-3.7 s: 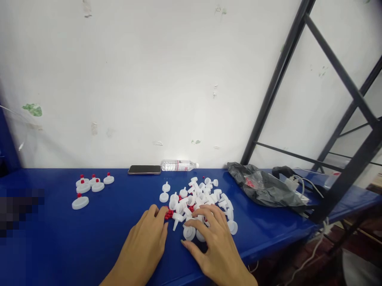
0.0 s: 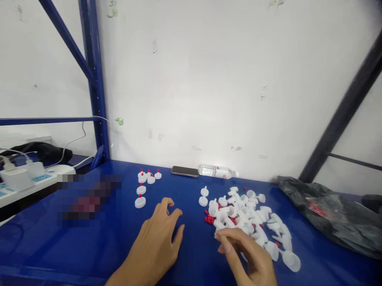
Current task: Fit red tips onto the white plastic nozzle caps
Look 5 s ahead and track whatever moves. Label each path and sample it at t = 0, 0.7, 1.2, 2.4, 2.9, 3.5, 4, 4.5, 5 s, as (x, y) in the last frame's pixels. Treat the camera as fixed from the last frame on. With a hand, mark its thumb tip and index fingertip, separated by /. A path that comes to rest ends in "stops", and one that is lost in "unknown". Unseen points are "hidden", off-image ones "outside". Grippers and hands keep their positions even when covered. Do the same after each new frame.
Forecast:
white nozzle cap: hidden (222, 228) (202, 233) (211, 235) (212, 240) (200, 234) (166, 212) (139, 196) (139, 196)
small red tip: hidden (207, 211) (175, 207) (199, 230) (202, 237) (191, 224) (160, 204) (139, 190) (139, 190)
left hand: (176, 221)/(182, 216) (201, 221)/(204, 223) (179, 210)/(175, 211) (199, 230)/(202, 241) (192, 234)/(205, 246) (193, 225)/(196, 234) (143, 199)/(142, 199) (185, 223)/(190, 225) (208, 220)/(210, 221)
right hand: (225, 239)/(218, 238) (223, 232)/(213, 217) (202, 231)/(199, 233) (202, 243)/(205, 221) (201, 253)/(202, 226) (201, 245)/(201, 221) (208, 239)/(201, 230) (221, 224)/(215, 214) (225, 220)/(219, 211)

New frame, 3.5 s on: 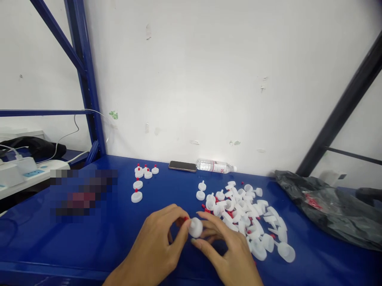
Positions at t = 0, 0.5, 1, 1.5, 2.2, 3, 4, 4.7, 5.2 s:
white nozzle cap: (195, 228) (160, 207) (134, 191) stops
small red tip: (186, 219) (155, 199) (133, 185) stops
white nozzle cap: hidden hidden hidden (218, 212) (197, 230) (201, 228) (179, 222) (148, 201) (148, 201)
small red tip: hidden hidden hidden (208, 212) (184, 218) (189, 225) (173, 212) (148, 194) (148, 194)
small red tip: hidden hidden hidden hidden (187, 204) (187, 204) (187, 204) (187, 204) (188, 213)
left hand: (188, 220)/(190, 228) (137, 195)/(137, 195) (180, 217)/(185, 219) (204, 214)/(205, 215) (185, 217)/(188, 218) (188, 224)/(195, 234) (177, 209)/(171, 225) (167, 209)/(169, 215) (174, 209)/(184, 213)
right hand: (196, 239)/(196, 215) (203, 233)/(196, 224) (216, 218)/(210, 208) (220, 214)/(214, 205) (202, 238)/(195, 223) (207, 237)/(199, 220) (214, 233)/(206, 218) (233, 222)/(227, 214) (235, 238)/(234, 230)

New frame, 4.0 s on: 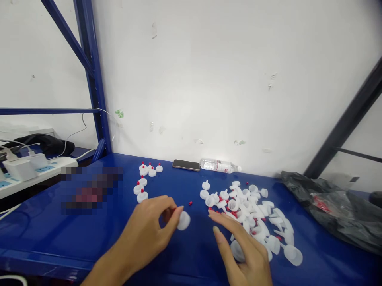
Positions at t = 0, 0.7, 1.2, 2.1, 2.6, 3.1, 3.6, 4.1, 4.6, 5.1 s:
white nozzle cap: (183, 220) (153, 198) stops
small red tip: (178, 210) (153, 191) stops
white nozzle cap: hidden (237, 249) (237, 250) (206, 244) (206, 245) (208, 248) (208, 233) (210, 239) (212, 243) (188, 236)
small red tip: (190, 203) (190, 203) (191, 211) (193, 229) (193, 236) (200, 243) (196, 228) (198, 235) (201, 240) (185, 224)
left hand: (181, 207)/(176, 222) (172, 207)/(173, 213) (178, 207)/(188, 211) (197, 230)/(197, 231) (195, 241)/(197, 242) (201, 243)/(203, 248) (199, 227)/(196, 244) (189, 229)/(193, 248) (193, 237)/(196, 257) (189, 226)/(186, 237)
right hand: (218, 233)/(210, 217) (239, 222)/(232, 214) (240, 238)/(238, 230) (194, 245)/(199, 225) (193, 253)/(197, 227) (190, 254)/(198, 228) (201, 242)/(203, 222) (199, 253)/(203, 237) (200, 259)/(207, 242) (210, 232)/(201, 221)

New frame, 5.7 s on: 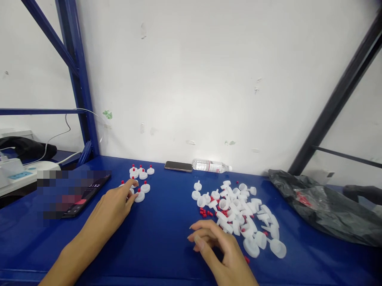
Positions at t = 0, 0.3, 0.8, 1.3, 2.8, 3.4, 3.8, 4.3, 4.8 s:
white nozzle cap: hidden hidden (227, 230) (226, 230) (197, 242) (201, 245) (196, 241) (129, 210) (130, 206)
left hand: (136, 192)/(139, 188) (146, 195)/(148, 197) (200, 221)/(206, 217) (198, 218)/(202, 221) (188, 240)/(188, 244) (169, 253)/(181, 260) (189, 230)/(193, 243) (127, 202)/(123, 211) (148, 204)/(145, 216)
right hand: (195, 234)/(190, 232) (218, 229)/(212, 223) (228, 227)/(226, 228) (223, 231)/(219, 223) (186, 255)/(190, 237) (189, 257)/(195, 246) (185, 258)/(191, 235) (194, 235)/(189, 239) (224, 221)/(218, 214)

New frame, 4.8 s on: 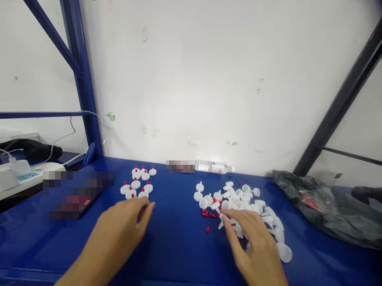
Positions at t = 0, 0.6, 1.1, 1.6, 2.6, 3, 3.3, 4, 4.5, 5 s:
white nozzle cap: (224, 220) (223, 217) (201, 231) (200, 237) (193, 232) (124, 229) (124, 207) (127, 203) stops
small red tip: hidden hidden (182, 225) (190, 233) (186, 227) (166, 217) (152, 209) (126, 196) stops
white nozzle cap: hidden hidden hidden hidden hidden (204, 203) (204, 203) (205, 202) (195, 200) (188, 236)
small red tip: hidden hidden hidden (197, 260) (197, 259) (197, 259) (200, 245) (203, 242) (206, 239) (207, 242)
left hand: (150, 205)/(148, 216) (193, 228)/(202, 229) (185, 220)/(184, 225) (195, 232)/(195, 234) (181, 225)/(190, 235) (123, 217)/(116, 231) (124, 201)/(125, 207) (206, 206)/(206, 194) (198, 204)/(197, 194) (191, 244)/(198, 231)
right hand: (227, 222)/(220, 215) (227, 223)/(219, 208) (198, 236)/(196, 224) (194, 248)/(197, 234) (193, 257)/(198, 222) (194, 267)/(197, 266) (199, 246)/(200, 252) (196, 254)/(196, 257) (200, 242)/(200, 240) (200, 244)/(202, 243)

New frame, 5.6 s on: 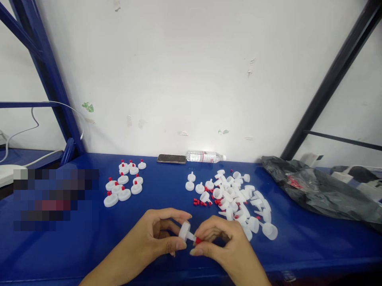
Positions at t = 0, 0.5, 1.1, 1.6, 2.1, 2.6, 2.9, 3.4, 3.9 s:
white nozzle cap: (186, 232) (186, 237) (187, 243) (175, 235) (142, 203) (135, 198) stops
small red tip: (198, 241) (199, 247) (200, 252) (186, 228) (140, 196) (135, 192) stops
white nozzle cap: hidden hidden hidden hidden hidden hidden (228, 213) (228, 213) (192, 229)
small red tip: hidden hidden hidden hidden hidden hidden hidden (192, 207) (173, 225)
left hand: (190, 243)/(193, 220) (191, 253)/(196, 231) (193, 254)/(196, 249) (172, 247)/(186, 233) (140, 198)/(145, 195) (168, 211)/(174, 209) (192, 205)/(196, 201) (187, 204)/(189, 208) (168, 225)/(169, 231)
right hand: (188, 249)/(194, 245) (193, 252)/(199, 246) (194, 249)/(205, 250) (191, 235)/(193, 237) (189, 235)/(189, 241) (223, 218)/(219, 219) (233, 220)/(229, 206) (229, 219)/(226, 208) (190, 239)/(186, 224)

